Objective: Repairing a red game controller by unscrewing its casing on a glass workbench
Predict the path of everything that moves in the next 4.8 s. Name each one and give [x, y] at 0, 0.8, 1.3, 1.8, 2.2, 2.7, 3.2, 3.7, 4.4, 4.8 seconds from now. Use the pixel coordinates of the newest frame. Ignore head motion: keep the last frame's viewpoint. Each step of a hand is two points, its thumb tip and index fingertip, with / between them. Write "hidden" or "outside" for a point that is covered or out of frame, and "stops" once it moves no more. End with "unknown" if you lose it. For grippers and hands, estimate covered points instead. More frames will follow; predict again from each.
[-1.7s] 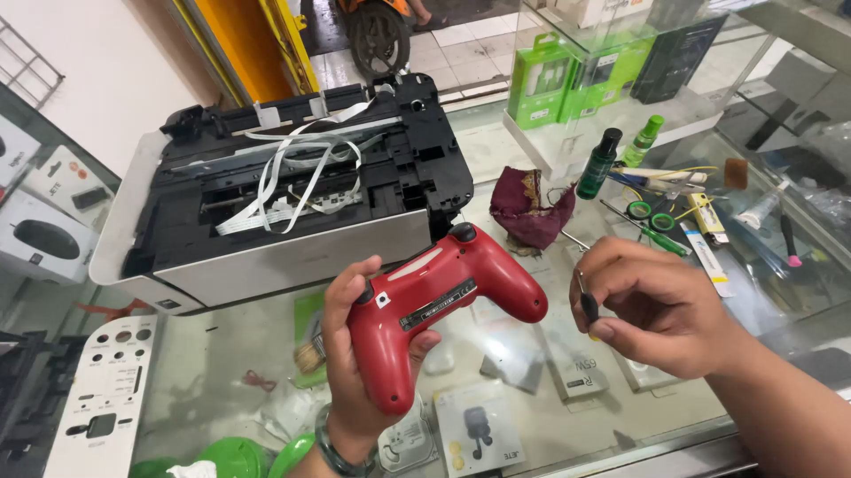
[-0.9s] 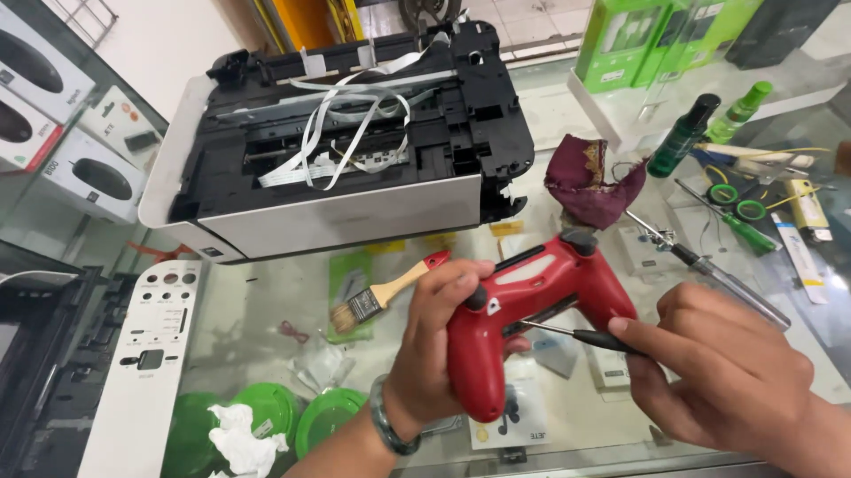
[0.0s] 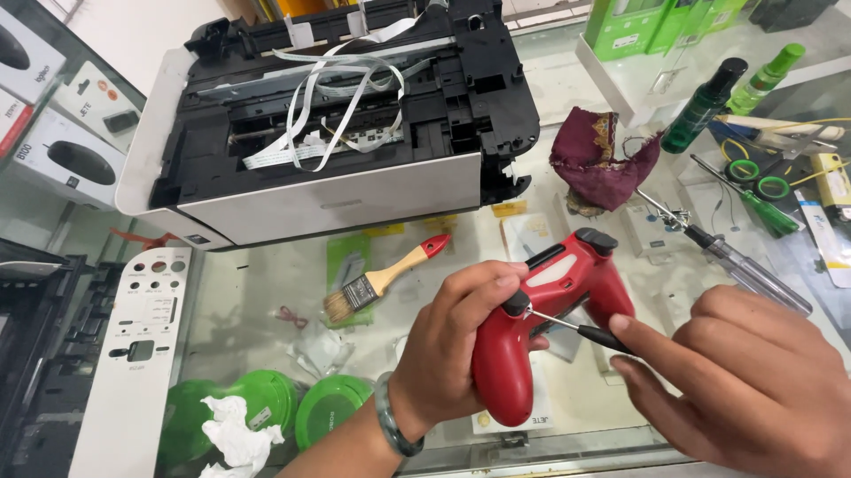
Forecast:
red game controller: [548, 308] [561, 317] [562, 317] [558, 311] [557, 315] [559, 322] [535, 299] [521, 294] [484, 323] [511, 341]
small black screwdriver with yellow cap: [596, 335] [614, 345] [607, 345] [599, 342] [602, 341] [605, 333] [573, 296] [611, 231] [636, 305] [571, 349]
left hand: [544, 342]/[510, 281] [549, 344]/[549, 296] [553, 346]/[546, 295] [544, 341]/[547, 296] [546, 343]/[541, 292] [549, 353]/[547, 282] [528, 343]/[498, 267] [450, 277]/[477, 281] [444, 291]/[518, 315] [435, 308]/[545, 332]
right hand: [616, 353]/[620, 315] [621, 356]/[659, 355] [606, 354]/[666, 374] [606, 361]/[654, 377] [615, 362]/[634, 339] [636, 334]/[640, 328] [585, 311]/[608, 312] [564, 271]/[592, 242] [643, 329]/[626, 274] [595, 359]/[586, 332]

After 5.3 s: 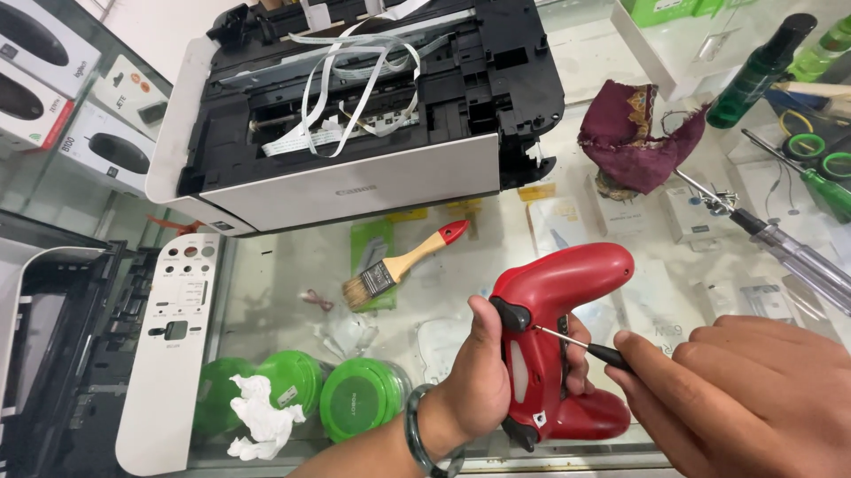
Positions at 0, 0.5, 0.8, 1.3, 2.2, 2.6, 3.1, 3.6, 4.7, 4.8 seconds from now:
red game controller: [543, 348] [545, 352] [545, 357] [544, 374] [524, 357] [520, 370] [516, 382] [519, 383] [522, 380] [520, 373]
small black screwdriver with yellow cap: [605, 353] [611, 340] [607, 332] [604, 335] [579, 327] [573, 332] [566, 337] hidden hidden hidden
left hand: [468, 299]/[582, 337] [466, 285]/[587, 333] [469, 281]/[579, 360] [511, 285]/[585, 309] [499, 279]/[551, 288] [496, 285]/[562, 307] [493, 292]/[567, 305] [491, 277]/[574, 344] [489, 268]/[565, 372] [485, 261]/[584, 329]
right hand: [620, 368]/[628, 342] [635, 353]/[628, 322] [657, 345]/[625, 322] [648, 334]/[619, 319] [587, 329]/[638, 340] [581, 354]/[624, 352] [574, 342]/[649, 379] [581, 335]/[582, 312] [554, 335]/[579, 315] [624, 282]/[560, 281]

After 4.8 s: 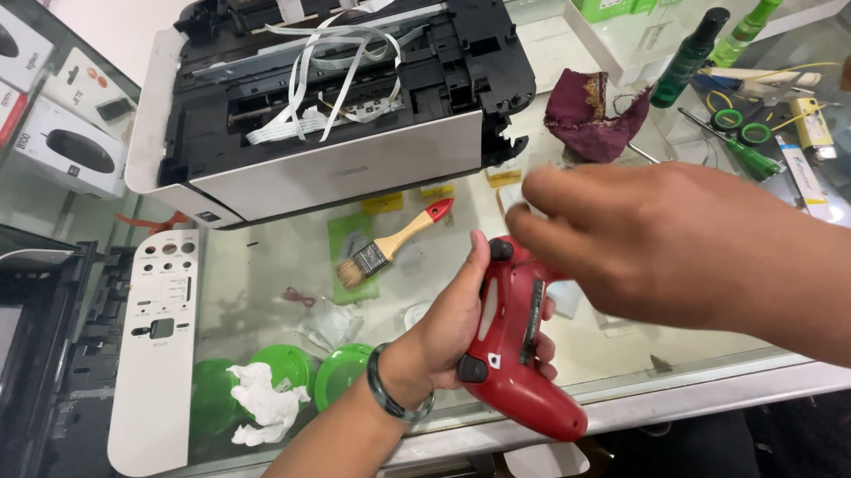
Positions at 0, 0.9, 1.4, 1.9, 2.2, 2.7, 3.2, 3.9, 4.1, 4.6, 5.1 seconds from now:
red game controller: [513, 325] [507, 307] [527, 331] [533, 332] [527, 327] [521, 323] [524, 328] [523, 328] [514, 322] [521, 322] [495, 278]
small black screwdriver with yellow cap: hidden [528, 208] [528, 229] [535, 233] [535, 230] [536, 217] [537, 231] [537, 216] [533, 214] [545, 220] [547, 204]
left hand: [475, 229]/[564, 281] [458, 234]/[543, 268] [480, 254]/[566, 286] [486, 259]/[574, 297] [476, 256]/[565, 280] [462, 253]/[556, 276] [473, 254]/[566, 262] [468, 250]/[562, 266] [454, 244]/[558, 258] [465, 244]/[562, 269] [520, 288]/[516, 264]
right hand: [600, 226]/[549, 229] [503, 224]/[523, 185] [512, 214]/[514, 183] [537, 218]/[515, 199] [546, 210]/[527, 202] [506, 232]/[539, 179] [513, 236]/[525, 211] [530, 233]/[516, 190] [526, 227]/[532, 162] [525, 223]/[524, 176] [552, 201]/[566, 182]

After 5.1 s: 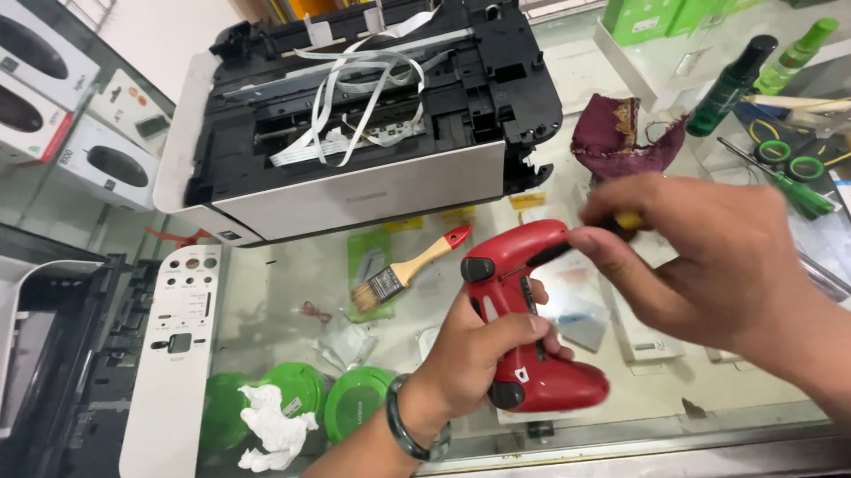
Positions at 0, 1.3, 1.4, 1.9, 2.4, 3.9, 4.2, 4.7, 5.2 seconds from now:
red game controller: [516, 312] [499, 322] [499, 323] [488, 317] [489, 324] [499, 341] [498, 333] [475, 305] [495, 318]
small black screwdriver with yellow cap: [574, 242] [542, 300] [543, 307] [533, 297] [532, 305] [671, 196] [665, 206] [645, 228] [629, 246]
left hand: [543, 325]/[539, 298] [519, 319]/[516, 264] [518, 322]/[515, 271] [507, 317]/[508, 283] [512, 323]/[513, 281] [514, 344]/[536, 310] [514, 322]/[525, 316] [482, 278]/[469, 229] [468, 264]/[476, 242]
right hand: [580, 239]/[596, 219] [558, 301]/[579, 290] [556, 317]/[573, 306] [553, 303]/[592, 319] [560, 305]/[589, 341] [648, 206]/[638, 188] [642, 218]/[619, 157] [624, 216]/[638, 211] [797, 111]/[798, 120]

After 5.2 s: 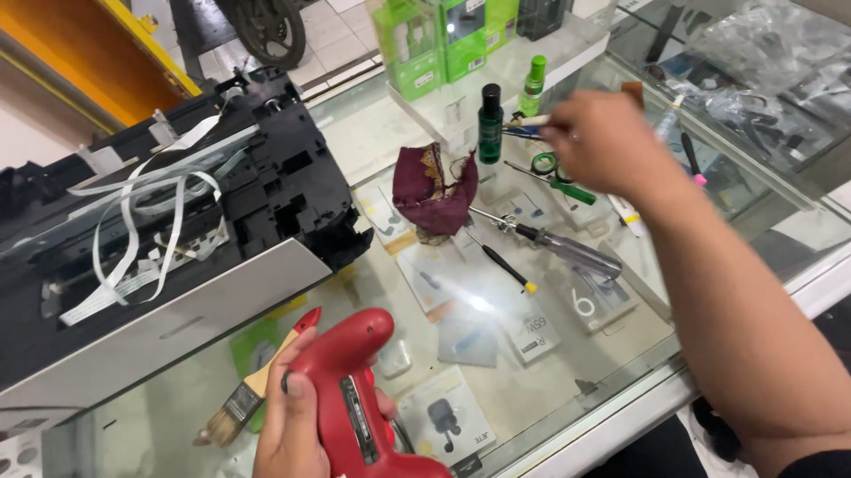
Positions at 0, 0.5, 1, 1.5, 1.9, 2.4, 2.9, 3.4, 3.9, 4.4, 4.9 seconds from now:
red game controller: [346, 409] [348, 383] [353, 401] [354, 415] [354, 416] [353, 416] [361, 419] [357, 433] [374, 453] [398, 458] [381, 432]
green-handled screwdriver: [558, 186] [546, 186] [436, 331] [405, 376] [411, 374] [413, 381] [417, 380] [394, 385] [349, 445] outside outside
left hand: [291, 373]/[316, 333] [319, 376]/[318, 324] [319, 385]/[335, 319] [316, 397]/[337, 320] [318, 400]/[341, 324] [320, 399]/[344, 324] [332, 398]/[346, 329] [316, 399]/[346, 335] [336, 405]/[378, 351] [359, 401]/[402, 370] [327, 382]/[392, 380]
right hand: [545, 133]/[552, 138] [564, 191]/[563, 189] [446, 331]/[450, 323] [443, 366]/[446, 363] [448, 366]/[449, 356] [447, 380]/[445, 360] [450, 375]/[458, 377] [437, 383]/[436, 370] [407, 428]/[429, 394] outside/[303, 470] [270, 377]/[313, 314]

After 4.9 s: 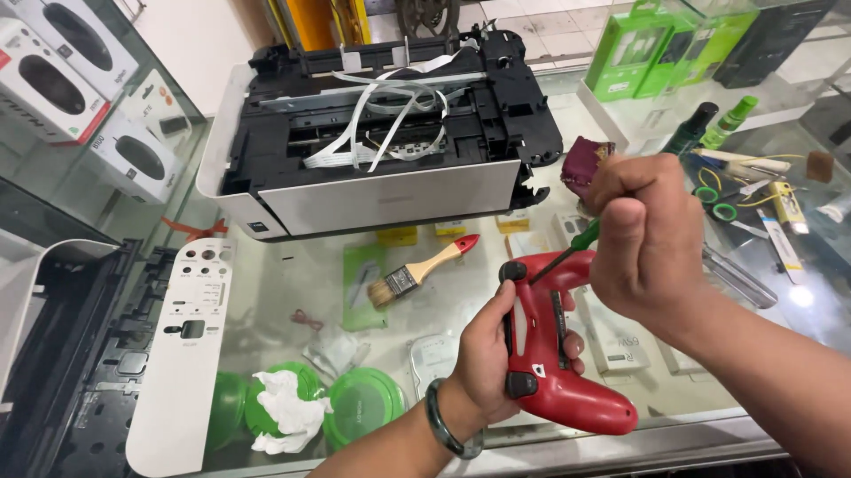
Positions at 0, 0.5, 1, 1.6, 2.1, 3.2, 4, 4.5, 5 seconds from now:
red game controller: [545, 335] [531, 316] [548, 327] [547, 329] [551, 346] [506, 297] [523, 310] [521, 312] [517, 319]
green-handled screwdriver: [580, 243] [617, 268] [644, 301] [642, 305] [642, 299] [641, 211] [635, 246] stops
maroon cloth with gold trim: [582, 167] [582, 167] [582, 167] [582, 167] [582, 167] [582, 167] [591, 173] [607, 180] [635, 161]
left hand: [512, 280]/[569, 298] [511, 283]/[517, 243] [529, 300]/[534, 252] [527, 299]/[537, 255] [534, 306]/[554, 284] [478, 258]/[511, 258] [498, 275]/[523, 235] [493, 276]/[533, 231] [487, 291]/[535, 238]
right hand: [623, 207]/[607, 196] [636, 266]/[644, 276] [658, 292]/[706, 327] [654, 316]/[697, 321] [650, 308]/[657, 301] [637, 219]/[647, 216] [603, 180]/[595, 176] [611, 164]/[637, 184] [627, 169]/[624, 159]

